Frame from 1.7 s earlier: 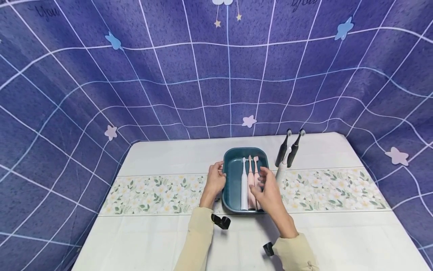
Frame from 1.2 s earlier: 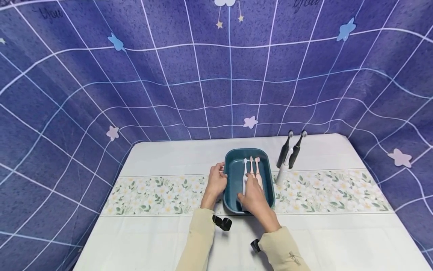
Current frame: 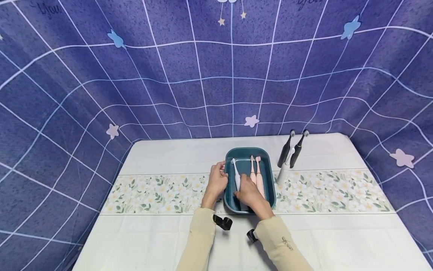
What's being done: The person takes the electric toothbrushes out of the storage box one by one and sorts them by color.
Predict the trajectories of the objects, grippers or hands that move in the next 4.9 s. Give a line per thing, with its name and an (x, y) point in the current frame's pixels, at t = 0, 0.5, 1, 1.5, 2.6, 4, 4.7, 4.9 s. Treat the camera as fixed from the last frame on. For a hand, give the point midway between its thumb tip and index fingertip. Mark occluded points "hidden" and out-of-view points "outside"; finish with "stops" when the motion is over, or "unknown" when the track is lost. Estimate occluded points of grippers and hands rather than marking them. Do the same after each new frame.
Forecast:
white electric toothbrush: (237, 182) (237, 182) (238, 180) (242, 174) (260, 169) (300, 170) stops
right hand: (233, 184) (233, 185) (234, 181) (238, 174) (256, 171) (297, 171) stops

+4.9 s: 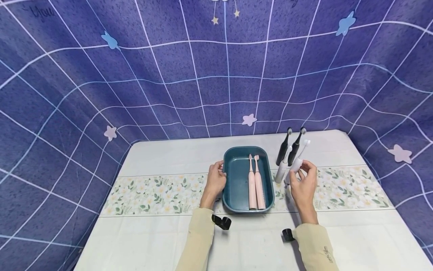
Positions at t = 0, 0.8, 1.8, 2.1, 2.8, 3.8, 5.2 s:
pink electric toothbrush: (252, 182) (252, 182) (252, 182) (252, 182) (252, 182) (251, 182) (234, 181)
right hand: (294, 167) (291, 168) (291, 168) (295, 168) (279, 173) (248, 179) (230, 181)

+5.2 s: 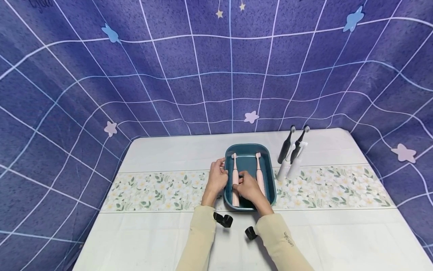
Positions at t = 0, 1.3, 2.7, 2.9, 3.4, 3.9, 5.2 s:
pink electric toothbrush: (235, 179) (242, 170) (283, 166) (288, 170) (289, 175) (287, 180) (287, 183)
right hand: (232, 179) (238, 169) (280, 169) (284, 172) (286, 179) (284, 182) (284, 185)

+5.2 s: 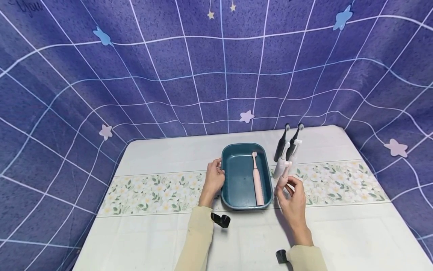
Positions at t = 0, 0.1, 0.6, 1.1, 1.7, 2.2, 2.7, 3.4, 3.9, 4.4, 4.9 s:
pink electric toothbrush: (256, 179) (256, 179) (256, 179) (256, 179) (256, 179) (256, 178) (252, 178) (237, 179) (232, 179) (231, 178) (233, 174)
right hand: (280, 183) (279, 183) (286, 184) (285, 188) (255, 183) (248, 179) (246, 177) (232, 177) (230, 179) (227, 182) (230, 176)

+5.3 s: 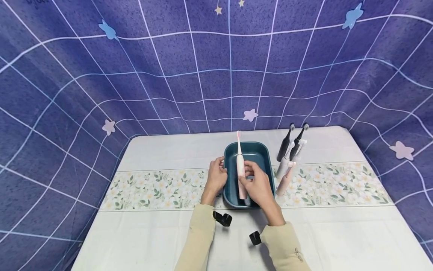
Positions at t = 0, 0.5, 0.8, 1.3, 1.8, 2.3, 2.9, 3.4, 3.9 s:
pink electric toothbrush: (241, 167) (246, 169) (250, 175) (272, 187) (295, 187) (301, 179) (298, 178) stops
right hand: (237, 169) (243, 172) (247, 178) (268, 192) (290, 192) (298, 182) (295, 180) stops

